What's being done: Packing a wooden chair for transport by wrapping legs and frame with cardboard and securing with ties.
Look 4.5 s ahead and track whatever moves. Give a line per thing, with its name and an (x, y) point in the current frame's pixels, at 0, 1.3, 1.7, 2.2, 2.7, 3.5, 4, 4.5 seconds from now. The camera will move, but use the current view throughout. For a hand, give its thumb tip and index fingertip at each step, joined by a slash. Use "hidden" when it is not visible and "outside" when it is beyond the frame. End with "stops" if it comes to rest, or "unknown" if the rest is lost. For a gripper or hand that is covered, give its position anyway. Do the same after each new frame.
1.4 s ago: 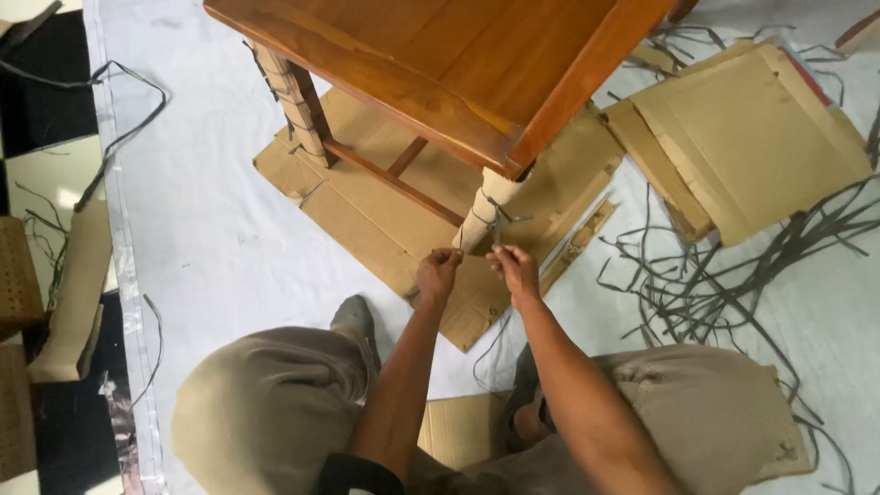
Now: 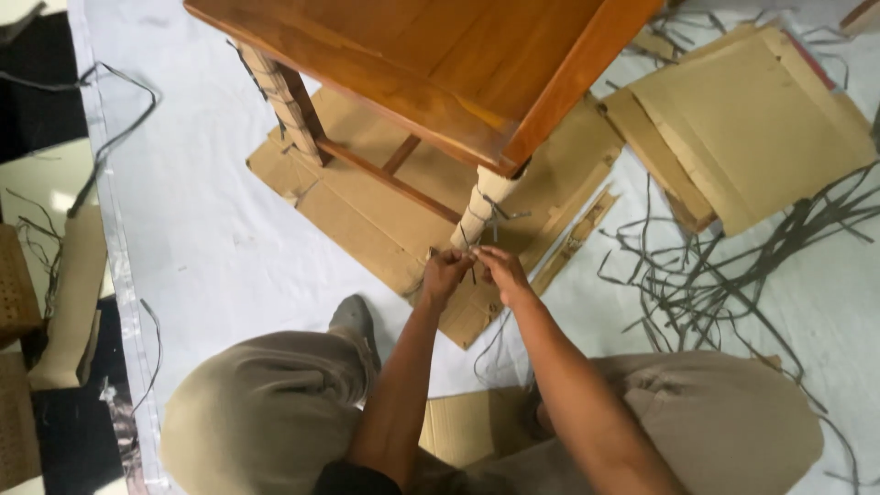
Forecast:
left hand: (473, 261)/(467, 265) (463, 253)/(458, 255) (449, 235)/(457, 243) (466, 242)/(469, 246) (470, 259)/(470, 246) (466, 256)/(464, 255) (463, 253)/(459, 252) (468, 259)/(468, 254)
right hand: (474, 249)/(475, 248) (477, 256)/(467, 246) (475, 254)/(473, 251) (473, 253)/(473, 254) (477, 257)/(474, 249) (488, 251)/(497, 251) (501, 242)/(509, 245) (500, 246)/(505, 248)

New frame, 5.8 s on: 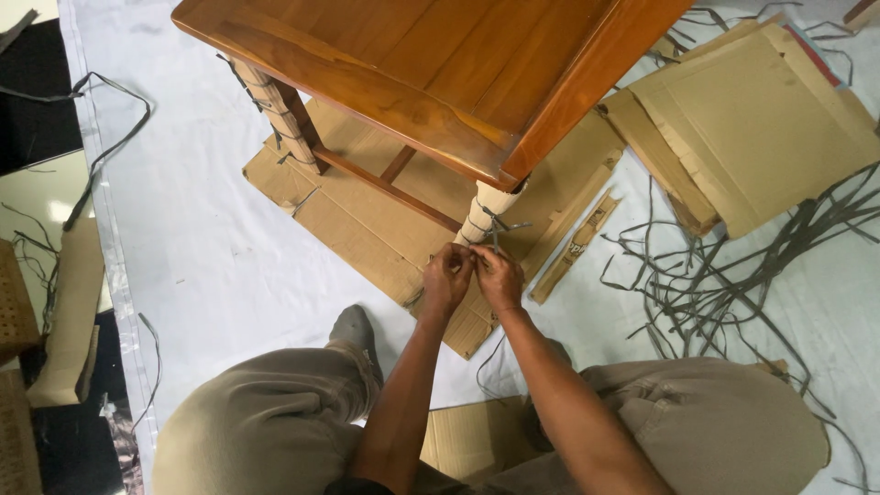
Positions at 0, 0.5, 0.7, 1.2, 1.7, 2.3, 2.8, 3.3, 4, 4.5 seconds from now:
right hand: (476, 257)/(468, 247) (473, 256)/(473, 253) (474, 259)/(474, 256) (475, 251)/(479, 250) (475, 258)/(474, 249) (473, 253)/(475, 247) (475, 250)/(476, 248) (480, 255)/(483, 253) (502, 252)/(505, 255) (507, 252)/(512, 252)

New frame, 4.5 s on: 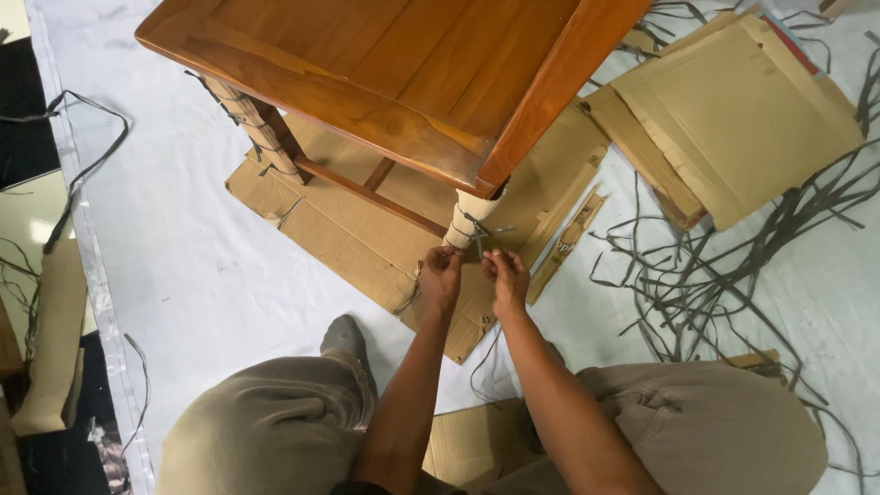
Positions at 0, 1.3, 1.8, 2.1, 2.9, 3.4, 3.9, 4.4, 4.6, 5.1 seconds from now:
short bent dark grey tie strip: (593, 278) (593, 278) (593, 278) (593, 278) (593, 278) (597, 304) (512, 294) (576, 309) (582, 319) (595, 344)
left hand: (460, 254)/(454, 253) (464, 282)/(460, 275) (478, 308)/(477, 303) (493, 323)/(492, 318) (505, 346)/(507, 339) (499, 337)/(501, 330) (491, 290)/(492, 289) (517, 296)/(516, 293) (540, 321)/(534, 309) (575, 365)/(560, 345)
right hand: (495, 250)/(500, 250) (488, 279)/(492, 276) (495, 296)/(497, 291) (523, 315)/(523, 312) (586, 309)/(589, 296) (554, 323)/(559, 308) (508, 308)/(506, 308) (562, 316)/(558, 311) (611, 328)/(608, 326) (621, 299)/(638, 288)

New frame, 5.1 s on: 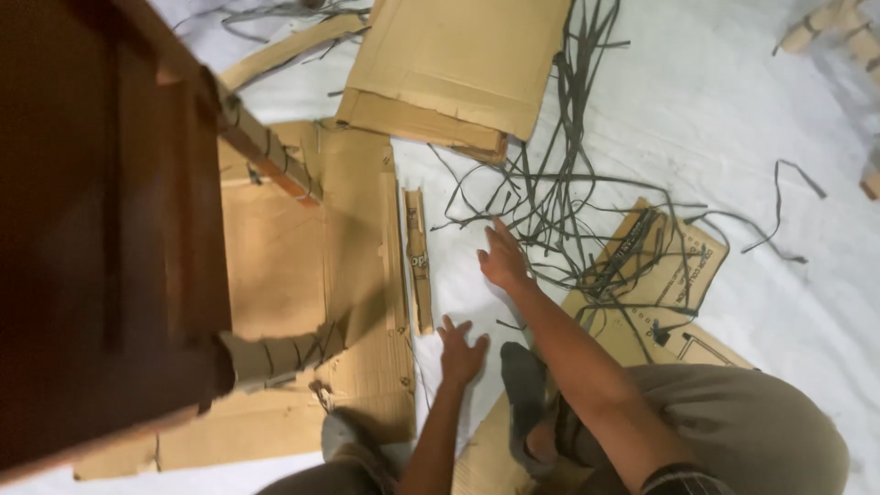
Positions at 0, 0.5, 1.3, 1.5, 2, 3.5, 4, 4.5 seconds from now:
dark grey tie strip: (462, 223) (462, 222) (349, 361) (323, 364) (298, 358) (306, 330) stops
left hand: (486, 337)/(469, 325) (479, 339)/(471, 329) (344, 343)/(348, 344) (323, 348)/(328, 351) (324, 343)/(329, 345) (305, 337)/(306, 330) (294, 332)/(294, 332) (314, 325)/(318, 325)
right hand: (480, 252)/(488, 229) (479, 232)/(478, 215) (358, 368)/(351, 357) (350, 361)/(347, 358) (339, 350)/(342, 349) (346, 294)/(361, 291) (326, 306)/(331, 299) (328, 332)/(327, 328)

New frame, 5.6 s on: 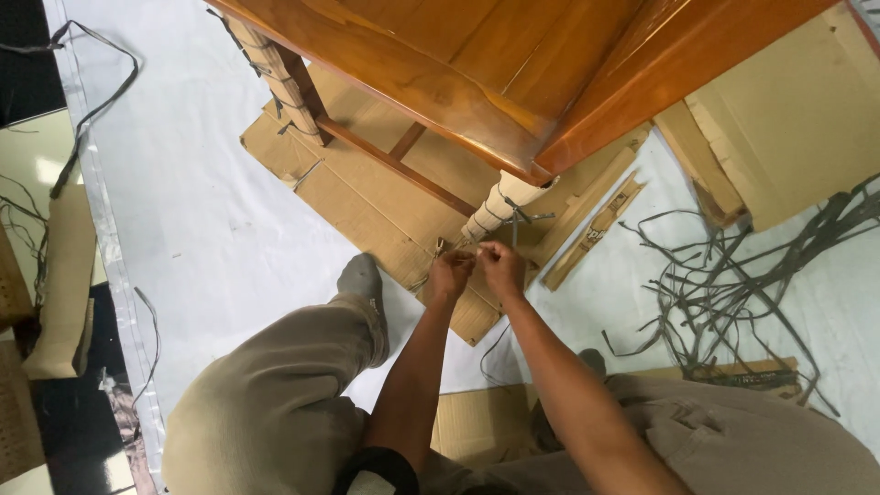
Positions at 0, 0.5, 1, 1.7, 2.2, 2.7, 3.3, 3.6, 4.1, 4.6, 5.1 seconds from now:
left hand: (472, 264)/(472, 259) (471, 252)/(468, 256) (459, 237)/(469, 250) (472, 269)/(476, 256) (466, 263)/(466, 264) (464, 255)/(461, 261) (482, 265)/(481, 266) (482, 266)/(481, 263) (481, 271)/(483, 264) (475, 272)/(477, 267) (454, 243)/(474, 252)
right hand: (479, 251)/(480, 247) (483, 260)/(477, 252) (481, 260)/(479, 258) (481, 267)/(477, 260) (486, 269)/(485, 264) (498, 256)/(512, 260) (485, 271)/(486, 268) (485, 276)/(483, 273) (480, 258)/(484, 256) stops

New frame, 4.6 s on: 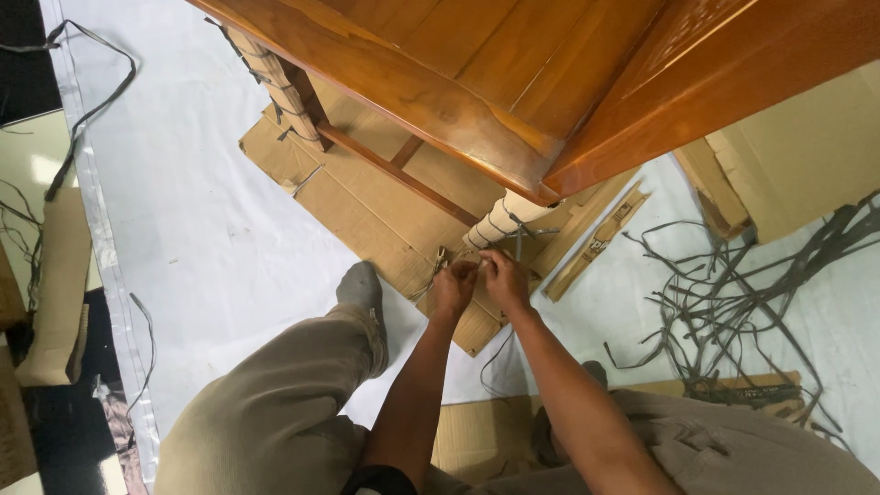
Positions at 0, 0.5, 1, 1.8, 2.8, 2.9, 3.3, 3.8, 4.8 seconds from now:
dark grey tie strip: (477, 256) (473, 252) (479, 250) (479, 250) (475, 249) (476, 248) (480, 248) (479, 249) (492, 284)
left hand: (474, 272)/(476, 267) (453, 243)/(473, 252) (485, 249)/(483, 251) (480, 249)/(480, 254) (474, 253)/(473, 249) (472, 252)/(472, 247) (473, 246)/(471, 247) (468, 245)/(468, 248) (345, 74)/(331, 75)
right hand: (486, 263)/(480, 254) (484, 260)/(482, 255) (489, 256)/(488, 255) (487, 257)/(482, 250) (483, 259)/(480, 251) (484, 257)/(486, 249) (491, 250)/(500, 245) (495, 252)/(500, 248) (653, 177)/(676, 113)

